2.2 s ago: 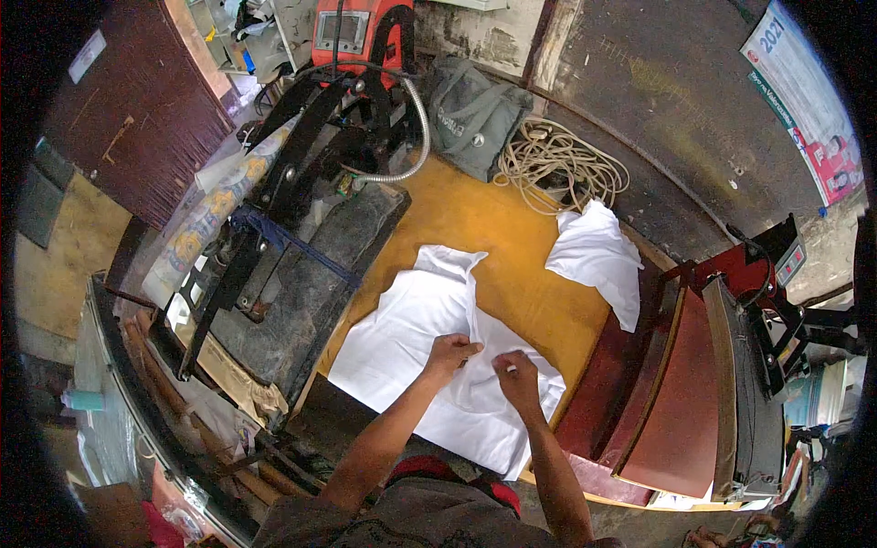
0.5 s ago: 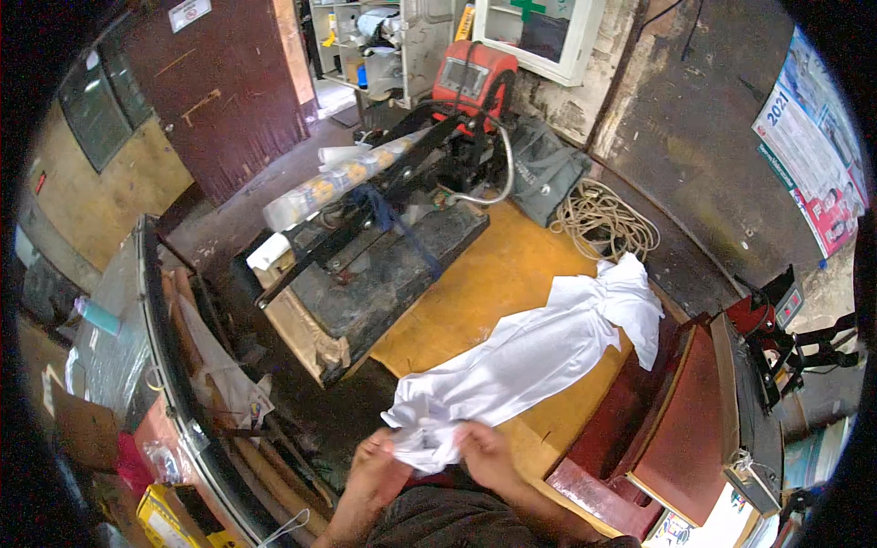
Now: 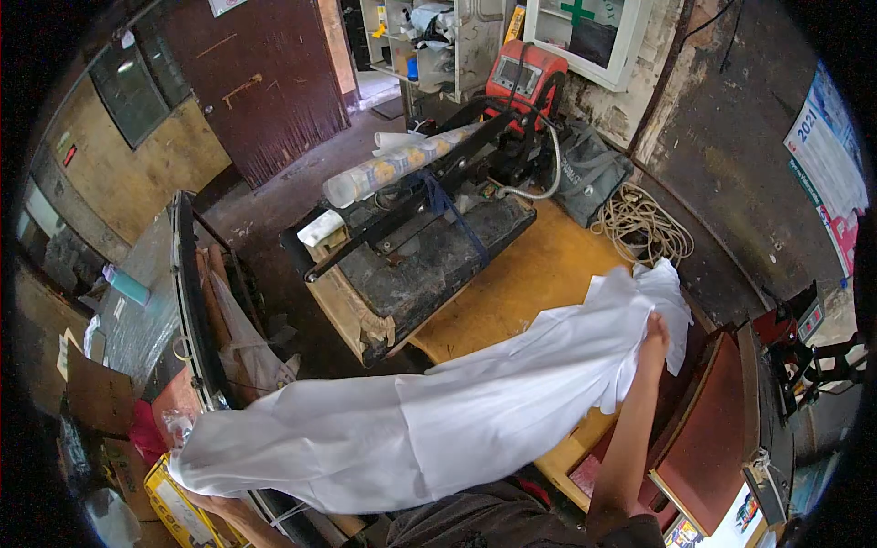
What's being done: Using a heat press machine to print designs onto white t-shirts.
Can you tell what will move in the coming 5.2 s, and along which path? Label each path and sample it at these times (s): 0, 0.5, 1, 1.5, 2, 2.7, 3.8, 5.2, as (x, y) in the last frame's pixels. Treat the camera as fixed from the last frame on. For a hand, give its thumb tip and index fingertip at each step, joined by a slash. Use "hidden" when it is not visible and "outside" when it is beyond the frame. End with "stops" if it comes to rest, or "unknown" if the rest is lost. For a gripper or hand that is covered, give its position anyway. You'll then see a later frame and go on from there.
plain white t-shirt: (377, 438) (337, 440) (508, 493) outside outside outside (663, 500) (684, 492)
loose pile of white t-shirts: (582, 336) (550, 361) stops
left hand: (201, 467)/(182, 450) (408, 463)/(409, 458) (496, 500)/(493, 493) outside/(601, 534) outside (611, 532)/(630, 522) (640, 443)/(642, 432) (695, 417)/(696, 369)
right hand: (657, 314)/(649, 312) (513, 393)/(514, 376) (543, 491)/(545, 484) outside outside outside (724, 526)/(723, 519) (762, 509)/(769, 494)

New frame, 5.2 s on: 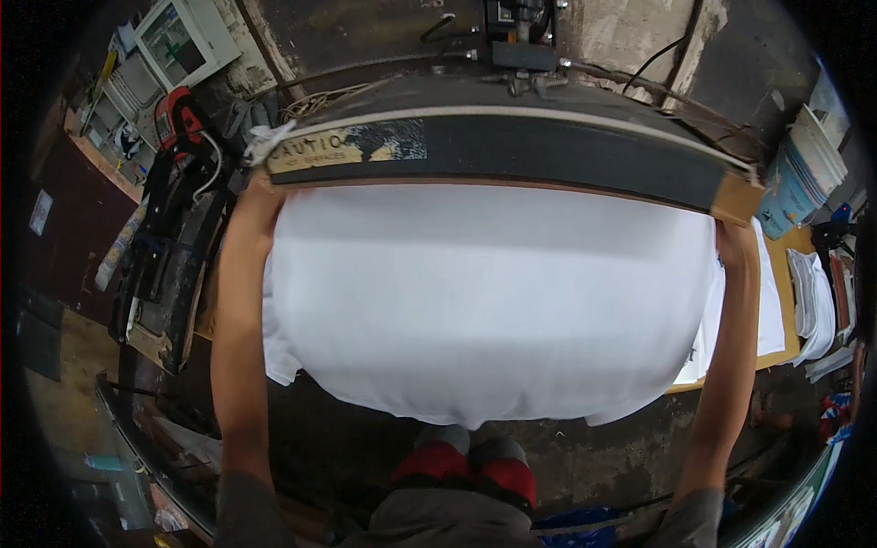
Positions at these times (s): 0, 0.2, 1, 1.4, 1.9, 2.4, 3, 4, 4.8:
plain white t-shirt: (486, 295) (478, 305) (490, 293) (481, 275) (480, 284) (481, 288) (487, 283) (474, 296) (461, 254)
left hand: (295, 211)/(287, 175) (322, 177)/(316, 167) (348, 199)/(362, 212) (318, 284)/(318, 275) (321, 284)/(326, 283) (366, 212)/(372, 207) (339, 241)/(337, 197) (339, 309)/(340, 266) (385, 154)/(406, 150)
right hand: (699, 225)/(694, 202) (662, 196)/(653, 189) (622, 217)/(610, 225) (644, 307)/(663, 267) (643, 317)/(648, 298) (643, 282)/(637, 275) (618, 239)/(612, 226) (628, 265)/(630, 244) (659, 240)/(658, 223)

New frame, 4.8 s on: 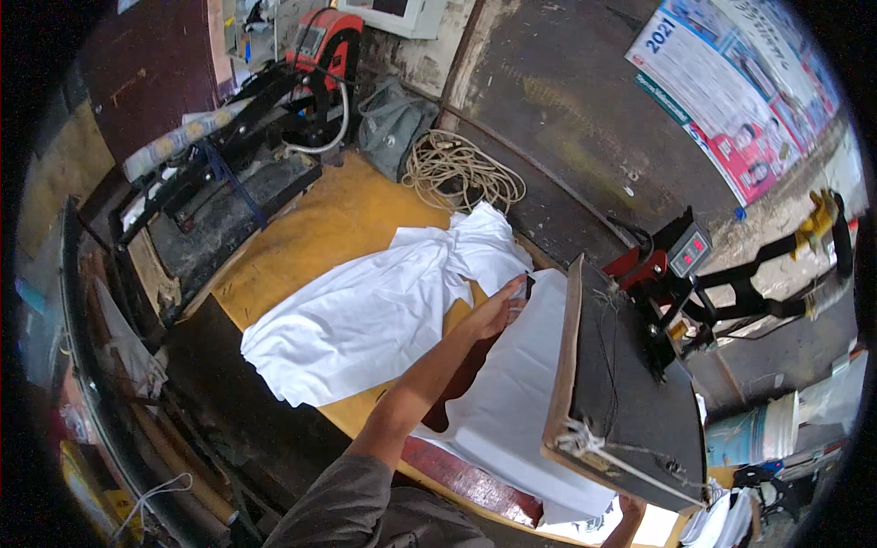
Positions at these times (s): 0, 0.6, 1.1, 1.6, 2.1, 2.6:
plain white t-shirt: (514, 397) (510, 392) (524, 432) stops
colorful printed transfer sheet: (617, 509) (617, 509) (617, 509) (617, 509) (642, 516) outside
left hand: (517, 283)/(528, 281) (514, 304)/(529, 321) (447, 352)/(462, 326) (373, 382)/(375, 353) (431, 498)/(434, 488) (547, 530)/(545, 524)
right hand: (640, 455)/(647, 443) (650, 464)/(657, 451) (610, 474)/(612, 465) (548, 473)/(557, 474) (569, 487)/(566, 486) outside

